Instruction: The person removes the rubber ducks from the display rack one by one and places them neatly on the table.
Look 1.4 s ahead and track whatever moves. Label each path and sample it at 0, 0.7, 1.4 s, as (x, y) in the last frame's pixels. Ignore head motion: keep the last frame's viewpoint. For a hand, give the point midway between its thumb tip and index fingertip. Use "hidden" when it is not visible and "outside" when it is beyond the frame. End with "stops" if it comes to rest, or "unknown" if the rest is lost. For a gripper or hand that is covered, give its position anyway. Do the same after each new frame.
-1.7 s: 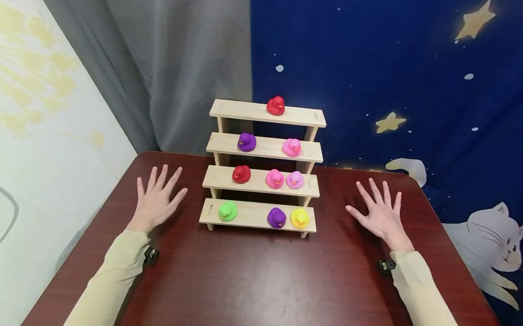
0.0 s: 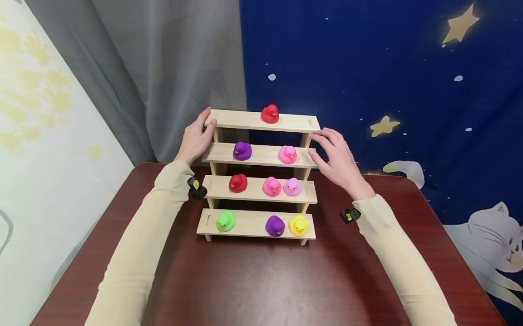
right hand: (306, 144) (285, 127) (267, 109)

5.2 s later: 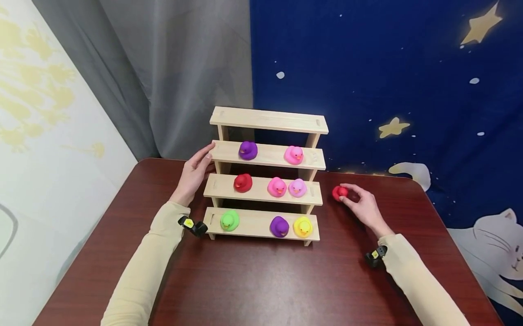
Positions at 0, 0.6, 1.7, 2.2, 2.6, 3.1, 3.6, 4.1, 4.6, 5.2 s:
bright pink rubber duck: (294, 155) (294, 155) (294, 155) (294, 155) (294, 155) (294, 155) (294, 156) (298, 157) (306, 158) (326, 159)
right hand: (337, 191) (329, 198) (331, 171) (326, 157) (316, 153) (303, 149) (294, 152) (296, 153) (305, 155) (328, 156)

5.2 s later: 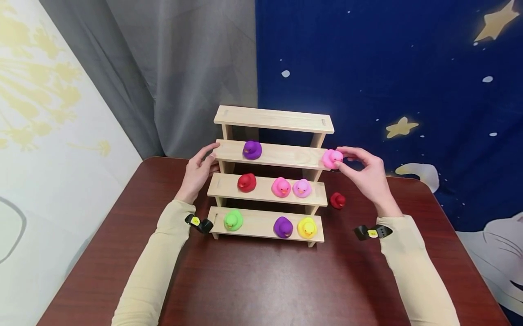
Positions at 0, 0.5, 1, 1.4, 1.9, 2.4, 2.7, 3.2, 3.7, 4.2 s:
bright pink rubber duck: (332, 159) (347, 162) (352, 172) (350, 184) (351, 193) (353, 196) (354, 200) stops
right hand: (334, 156) (348, 158) (353, 170) (353, 182) (353, 191) (356, 195) (355, 199) (355, 200) (356, 190) (337, 185)

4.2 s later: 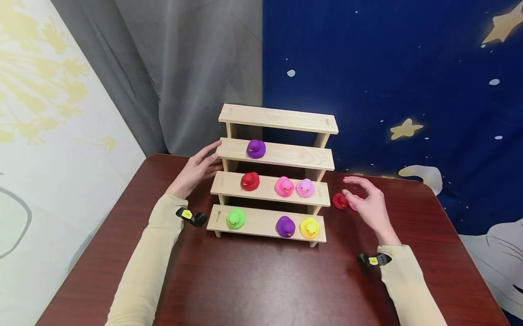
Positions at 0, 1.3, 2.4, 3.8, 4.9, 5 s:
purple rubber duck: (256, 149) (256, 149) (255, 149) (284, 157) (329, 163) (333, 164)
right hand: (341, 186) (294, 159) (244, 146) (279, 154) (327, 161) (332, 162)

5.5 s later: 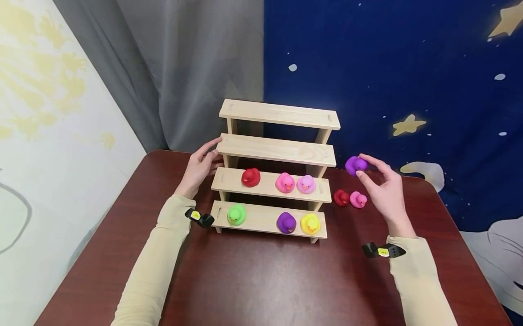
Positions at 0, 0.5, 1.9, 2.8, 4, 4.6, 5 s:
purple rubber duck: (355, 166) (372, 180) (374, 202) stops
left hand: (214, 144) (214, 143) (214, 144) (212, 163) (215, 175) stops
right hand: (357, 164) (372, 178) (374, 201) (361, 189) (316, 182) (304, 179) (302, 182)

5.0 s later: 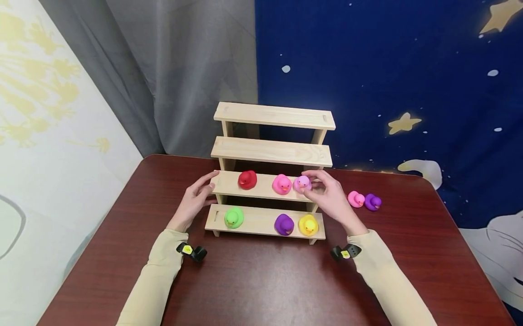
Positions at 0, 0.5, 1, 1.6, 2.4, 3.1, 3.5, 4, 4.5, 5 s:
light pink rubber duck: (302, 185) (304, 186) (311, 186) (324, 188) (343, 192) (343, 205) (342, 211) stops
right hand: (298, 183) (297, 184) (308, 186) (321, 188) (342, 195) (341, 206) (341, 212) stops

